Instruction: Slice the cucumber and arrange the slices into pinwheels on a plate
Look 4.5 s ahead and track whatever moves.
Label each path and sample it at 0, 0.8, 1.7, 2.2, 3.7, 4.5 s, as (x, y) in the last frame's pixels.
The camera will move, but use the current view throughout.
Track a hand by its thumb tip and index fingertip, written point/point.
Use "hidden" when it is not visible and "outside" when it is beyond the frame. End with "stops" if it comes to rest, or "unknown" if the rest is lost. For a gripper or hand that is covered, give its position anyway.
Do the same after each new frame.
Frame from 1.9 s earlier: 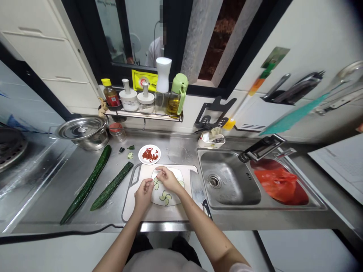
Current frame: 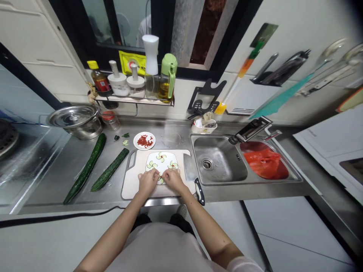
left hand: (158, 175)/(158, 175) (160, 176)/(159, 176) (158, 175)/(159, 176) (157, 175)/(157, 175) (153, 174)/(154, 173) (150, 174)/(151, 173)
right hand: (164, 175)/(164, 178) (164, 176)/(164, 178) (163, 175)/(163, 178) (166, 173)/(166, 176) (151, 143)/(149, 144) (143, 140)/(141, 140)

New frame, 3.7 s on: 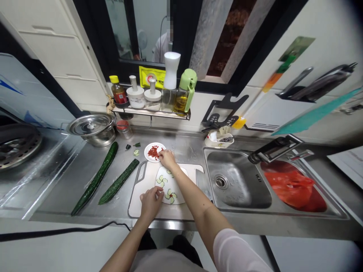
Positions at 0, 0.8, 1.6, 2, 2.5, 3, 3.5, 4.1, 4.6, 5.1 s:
small red chili piece: hidden hidden (155, 147) (164, 154) (169, 179) (170, 185) (169, 186) (164, 187) stops
left hand: (162, 192)/(163, 191) (159, 192)/(159, 191) (159, 191)/(160, 189) (162, 185)/(161, 185) (161, 174)/(160, 174) (160, 174)/(160, 175) (156, 176)/(156, 175) (158, 179)/(158, 178) stops
right hand: (161, 156)/(159, 157) (153, 152)/(151, 152) (157, 148)/(155, 150) (163, 154)/(162, 155) (166, 172)/(164, 172) (166, 174)/(164, 173) (165, 176)/(165, 177) (163, 179)/(163, 181) stops

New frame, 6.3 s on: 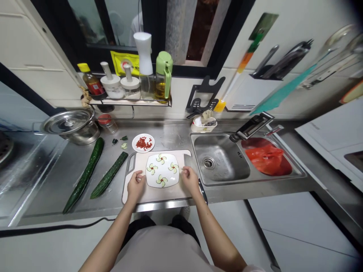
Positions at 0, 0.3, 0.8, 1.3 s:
right hand: (184, 172)/(182, 168) (178, 178)/(178, 175) (179, 176)/(180, 174) (178, 177)/(181, 174)

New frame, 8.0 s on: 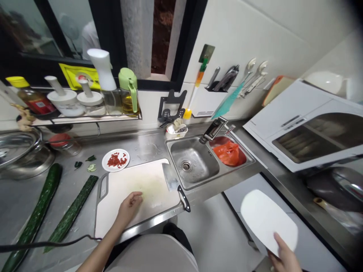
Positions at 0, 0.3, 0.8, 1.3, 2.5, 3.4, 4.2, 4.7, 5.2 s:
empty white square plate: (268, 221) (195, 177) (153, 155) (146, 151) stops
shorter cucumber with cut end: (73, 212) (73, 212) (73, 212) (73, 212) (73, 212) (73, 212) (75, 205) (75, 206) (105, 209)
left hand: (142, 197)/(141, 195) (156, 188)/(155, 186) (142, 167)/(140, 164) (136, 163)/(134, 160) (134, 162)/(134, 158) (133, 161)/(131, 159) (89, 190)/(81, 184) (88, 192)/(84, 183) (118, 201)/(119, 188)
right hand: (268, 232)/(278, 228) (201, 179)/(201, 177) (164, 155)/(165, 152) (155, 153)/(159, 151) (154, 153)/(159, 151) (157, 150)/(162, 147) (177, 186)/(181, 184) stops

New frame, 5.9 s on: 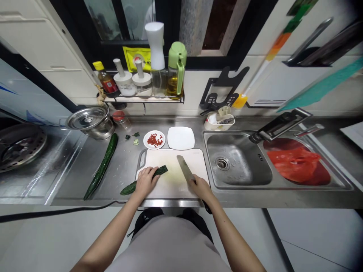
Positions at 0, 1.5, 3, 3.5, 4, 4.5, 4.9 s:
black-handled cleaver: (190, 178) (168, 170) (168, 169) (168, 170) (170, 172) (167, 168) (168, 169)
right hand: (191, 180)/(190, 180) (175, 181)/(173, 178) (173, 180)/(171, 176) (175, 182)/(172, 178) (176, 183)/(173, 180) (174, 179)/(171, 177) (175, 179)/(174, 178)

